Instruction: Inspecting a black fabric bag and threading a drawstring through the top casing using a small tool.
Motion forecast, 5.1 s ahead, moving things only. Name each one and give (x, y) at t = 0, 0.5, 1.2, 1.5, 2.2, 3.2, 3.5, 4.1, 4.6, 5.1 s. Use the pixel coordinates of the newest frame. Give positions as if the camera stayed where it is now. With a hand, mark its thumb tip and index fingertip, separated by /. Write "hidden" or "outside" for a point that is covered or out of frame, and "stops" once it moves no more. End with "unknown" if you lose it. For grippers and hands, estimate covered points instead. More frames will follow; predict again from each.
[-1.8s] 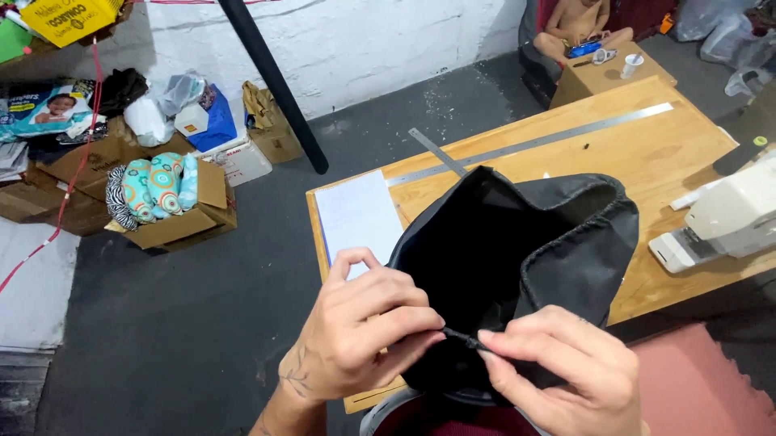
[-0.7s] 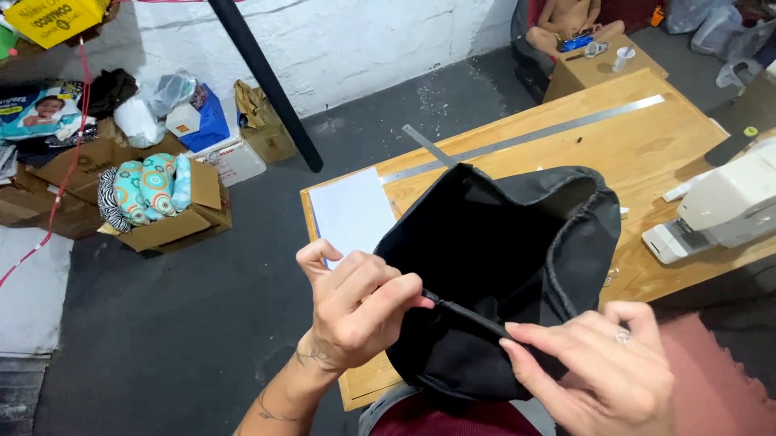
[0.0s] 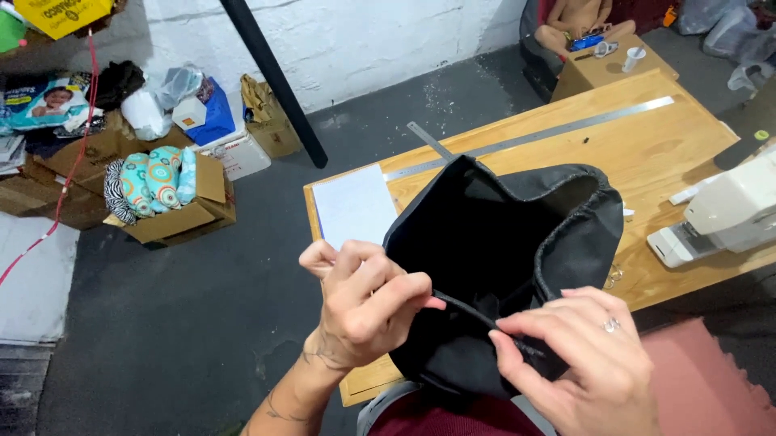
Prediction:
black fabric bag: (497, 266) (499, 260) (461, 269) (441, 274) (422, 238) (402, 264) (413, 253) (481, 251) (448, 229) (519, 231)
left hand: (443, 294)/(424, 287) (458, 295)/(452, 300) (331, 212)/(334, 213) (286, 177)/(291, 178) (468, 319)/(444, 324) (268, 243)/(265, 266) (281, 235)/(279, 257) (397, 308)/(357, 306) (470, 322)/(443, 306) (470, 309)/(451, 296)
right hand: (497, 324)/(505, 333) (484, 328)/(498, 333) (531, 310)/(544, 317) (528, 306)/(538, 309) (474, 318)/(481, 314) (543, 229)/(550, 233) (546, 167)/(551, 170) (518, 281)/(528, 279) (504, 335)/(480, 240) (502, 319)/(492, 274)

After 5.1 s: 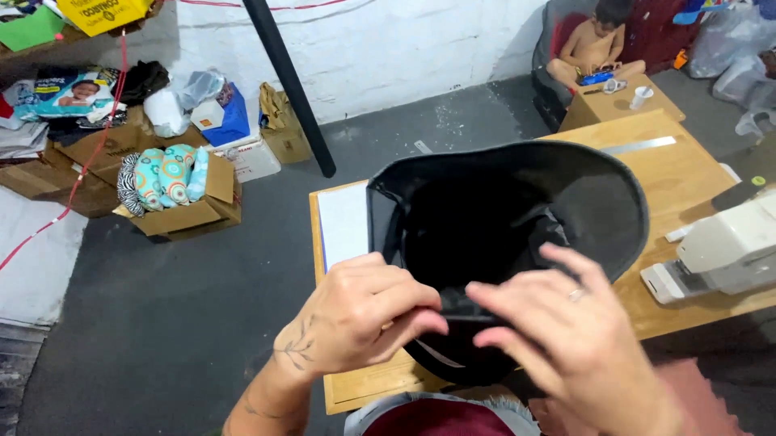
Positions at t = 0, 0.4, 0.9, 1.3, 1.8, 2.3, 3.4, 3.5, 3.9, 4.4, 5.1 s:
black fabric bag: (500, 252) (503, 263) (495, 254) (481, 247) (491, 252) (485, 251) (495, 274) (494, 274) (497, 273) (494, 272) (499, 270)
black drawstring cord: hidden hidden hidden (371, 264) (380, 253) (374, 255) (385, 252) (385, 251) hidden hidden hidden
left hand: (448, 321)/(432, 307) (444, 314)/(438, 309) (476, 343)/(465, 335) (488, 320)/(487, 344) (463, 304)/(466, 303) (485, 328)/(466, 297) (444, 325)/(425, 335) (440, 325)/(420, 332) (433, 326)/(413, 333) (443, 335)/(419, 342) (450, 337)/(428, 344)
right hand: (479, 335)/(472, 291) (516, 335)/(491, 314) (519, 352)/(507, 351) (500, 371)/(493, 329) (497, 339)/(494, 332) (489, 344)/(483, 316) (528, 322)/(513, 313) (526, 322)/(520, 314) (581, 296)/(577, 297) (495, 332)/(492, 322) (499, 336)/(490, 322)

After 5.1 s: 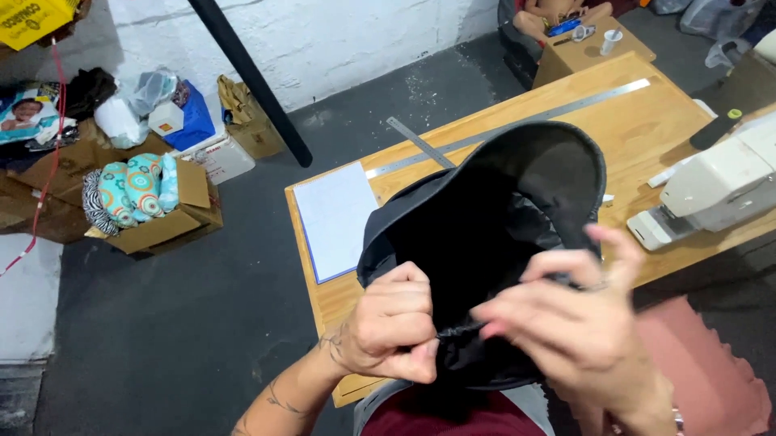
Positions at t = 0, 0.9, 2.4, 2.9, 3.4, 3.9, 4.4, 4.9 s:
black fabric bag: (483, 254) (476, 254) (441, 267) (429, 268) (421, 274) (384, 240) (407, 251) (406, 241)
left hand: (439, 333)/(418, 343) (429, 329)/(411, 339) (382, 273)/(386, 270) (292, 240)/(297, 246) (265, 217)/(275, 227) (449, 278)/(444, 276) (389, 294)/(358, 313) (272, 217)/(259, 234)
right hand: (490, 325)/(479, 311) (490, 304)/(498, 298) (504, 274)/(513, 273) (550, 251)/(550, 249) (569, 239)/(572, 248) (489, 290)/(481, 278) (493, 269)/(503, 266) (530, 223)/(533, 227)

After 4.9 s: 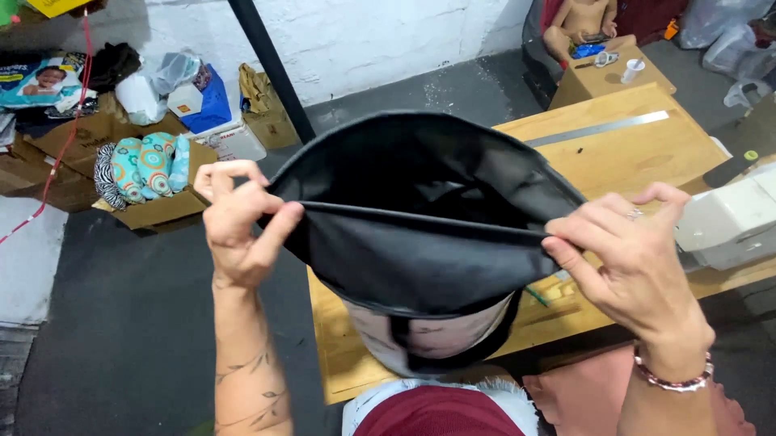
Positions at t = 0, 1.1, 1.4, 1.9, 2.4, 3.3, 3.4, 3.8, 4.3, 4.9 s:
black fabric bag: (424, 242) (431, 250) (440, 242) (493, 241) (521, 271) (538, 276) (537, 275) (528, 275) (530, 277) (540, 278)
left hand: (296, 204)/(281, 219) (392, 264)/(345, 261) (392, 264)/(369, 254) (432, 281)/(429, 272) (432, 297)/(435, 287) (495, 351)/(495, 342) (498, 347)/(500, 343) (507, 322)/(510, 338) (473, 321)/(472, 313) (498, 335)/(480, 299)
right hand: (550, 238)/(551, 243) (547, 221)/(504, 246) (603, 159)/(581, 168) (511, 296)/(498, 274) (551, 292)/(537, 300) (497, 378)/(507, 354) (504, 390)/(516, 352) (519, 363)/(504, 324) (513, 348)/(516, 329) (505, 342)/(491, 334)

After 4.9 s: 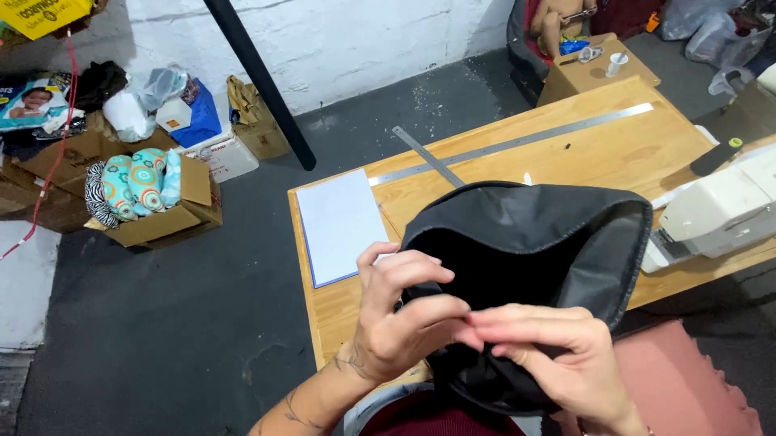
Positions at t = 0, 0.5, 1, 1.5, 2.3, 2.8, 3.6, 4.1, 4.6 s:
black fabric bag: (524, 279) (516, 284) (515, 289) (521, 298) (515, 292) (515, 289) (516, 291) (528, 293) (524, 295)
left hand: (484, 339)/(464, 304) (452, 327)/(450, 322) (457, 302)/(468, 339) (439, 322)/(433, 326) (454, 346)/(434, 298) (439, 312)/(439, 314) (452, 313)/(436, 302) (468, 334)/(451, 326) (470, 340)/(455, 325)
right hand: (494, 344)/(480, 338) (497, 346)/(486, 345) (477, 365)/(464, 315) (488, 348)/(478, 336) (478, 350)/(469, 318) (484, 349)/(475, 329) (493, 327)/(475, 319) (496, 335)/(488, 332) (496, 334)/(484, 333)

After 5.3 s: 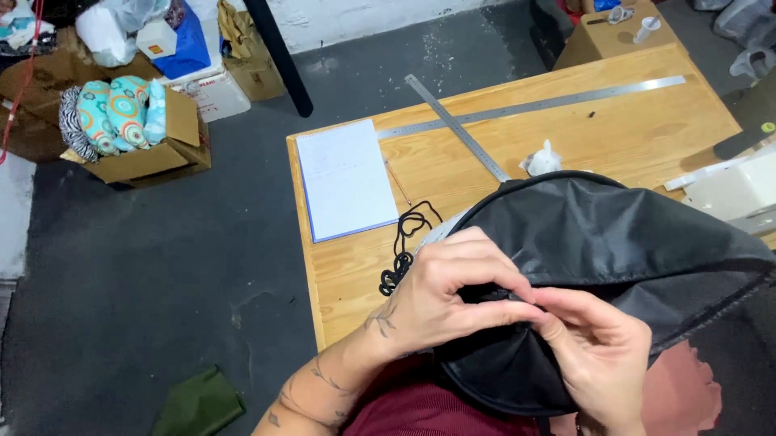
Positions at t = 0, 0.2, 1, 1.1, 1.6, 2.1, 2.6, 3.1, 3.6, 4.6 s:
black fabric bag: (582, 272) (579, 266) (577, 277) (577, 278) (578, 279) (538, 231) (496, 211) (487, 217) (497, 230) (528, 250)
black drawstring cord: (404, 245) (406, 237) (412, 223) (412, 223) (417, 222) (405, 335) (392, 337) (376, 340) hidden hidden
small wooden threading tool: hidden (527, 292) (536, 301) (537, 301) (554, 300) (612, 272) (545, 264) hidden hidden hidden
left hand: (537, 316)/(530, 299) (531, 317)/(533, 275) (515, 306)/(509, 290) (516, 307)/(512, 292) (483, 305)/(506, 284) (473, 276)/(470, 250) (497, 263)/(483, 263) (498, 294)/(471, 294) (461, 314)/(436, 317) (478, 334)/(450, 335)
right hand: (530, 313)/(531, 295) (538, 311)/(542, 296) (545, 318)/(549, 306) (545, 319)/(550, 306) (565, 317)/(567, 301) (629, 276)/(635, 275) (570, 268)/(562, 265) (526, 308)/(522, 277) (589, 282)/(578, 272) (560, 321)/(560, 298)

